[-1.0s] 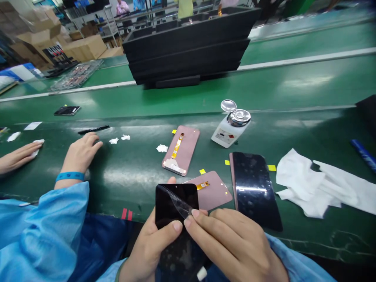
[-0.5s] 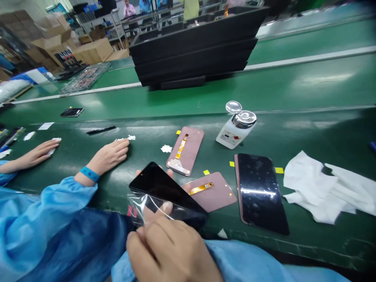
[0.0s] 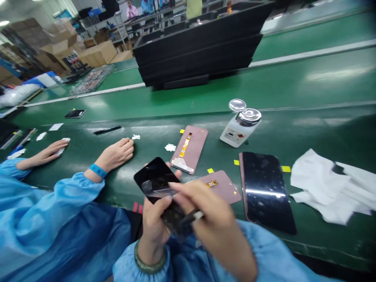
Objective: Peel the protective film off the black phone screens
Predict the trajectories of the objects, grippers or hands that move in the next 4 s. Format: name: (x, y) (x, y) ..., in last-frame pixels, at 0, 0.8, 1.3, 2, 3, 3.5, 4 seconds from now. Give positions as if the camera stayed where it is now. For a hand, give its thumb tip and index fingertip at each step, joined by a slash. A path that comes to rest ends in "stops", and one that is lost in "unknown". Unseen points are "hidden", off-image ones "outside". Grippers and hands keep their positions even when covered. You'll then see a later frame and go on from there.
black phone screen with pink back: (163, 194) (189, 207) (190, 207) (146, 172) (127, 158) stops
black phone screen with pink back: (190, 149) (190, 149) (190, 149) (190, 149) (199, 138) (217, 221) (211, 214)
black tweezers with white label: (192, 219) (240, 182) (180, 147) (262, 214) (253, 200) (243, 198) (250, 257)
left hand: (118, 142)/(132, 140) (160, 181)/(186, 175) (122, 132)/(125, 132) (154, 178)/(133, 149) (194, 150)/(174, 127) (192, 232)/(214, 196) (209, 216)/(191, 192)
right hand: (178, 202)/(168, 191) (214, 177)/(209, 177) (171, 169)/(173, 176) (240, 194)/(232, 175) (243, 190)/(232, 182) (220, 192)/(214, 199) (230, 215)/(220, 211)

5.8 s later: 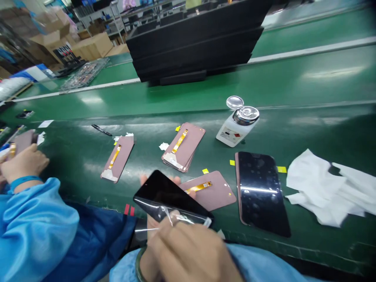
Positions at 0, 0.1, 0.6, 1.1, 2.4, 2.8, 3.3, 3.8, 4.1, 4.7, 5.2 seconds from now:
black phone screen with pink back: (172, 202) (159, 197) (163, 198) (188, 233) (182, 216) (198, 224) (189, 217) (114, 154) (112, 160) stops
black phone screen with pink back: (184, 146) (184, 146) (184, 146) (184, 146) (184, 146) (184, 146) (184, 146) (184, 146) (184, 146) (186, 142) (185, 195)
black tweezers with white label: hidden hidden (148, 240) (238, 205) (224, 188) (193, 147) (208, 258) (247, 225) (252, 225) (263, 220) (266, 203)
right hand: (164, 234)/(159, 233) (147, 240)/(141, 237) (164, 215)/(155, 216) (213, 206)/(209, 213) (201, 187)/(201, 185) (178, 168)/(176, 159) (204, 231)/(194, 211) (228, 205)/(224, 198) (232, 203)/(226, 200) (238, 199)/(232, 194) (236, 190)/(223, 183)

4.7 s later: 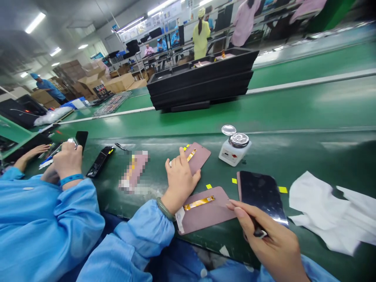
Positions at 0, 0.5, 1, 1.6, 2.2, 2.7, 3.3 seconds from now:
black phone screen with pink back: (193, 160) (187, 197) (193, 234) (188, 238) (181, 228) (188, 241) (188, 239)
black tweezers with white label: (260, 232) (260, 216) (226, 226) (217, 262) (217, 269) (230, 270) (247, 268)
left hand: (198, 170)/(181, 149) (182, 184)/(198, 189) (70, 151)/(78, 160) (64, 149)/(67, 148) (125, 176)/(141, 181) (191, 238)/(202, 225) (172, 202)/(213, 227)
right hand: (237, 212)/(232, 207) (233, 202)/(225, 197) (209, 214)/(209, 216) (208, 229)/(199, 224) (205, 231)/(197, 230) (209, 236)/(206, 234) (221, 243)/(213, 242)

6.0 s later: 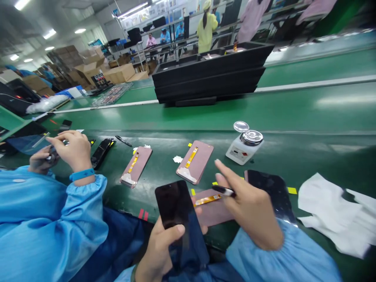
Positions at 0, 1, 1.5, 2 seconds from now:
black phone screen with pink back: (182, 226) (133, 169) stops
black tweezers with white label: (224, 190) (229, 218) (232, 234) (232, 229)
left hand: (180, 221)/(180, 201) (167, 168)/(151, 154) (199, 174)/(181, 155) (201, 174)/(182, 163)

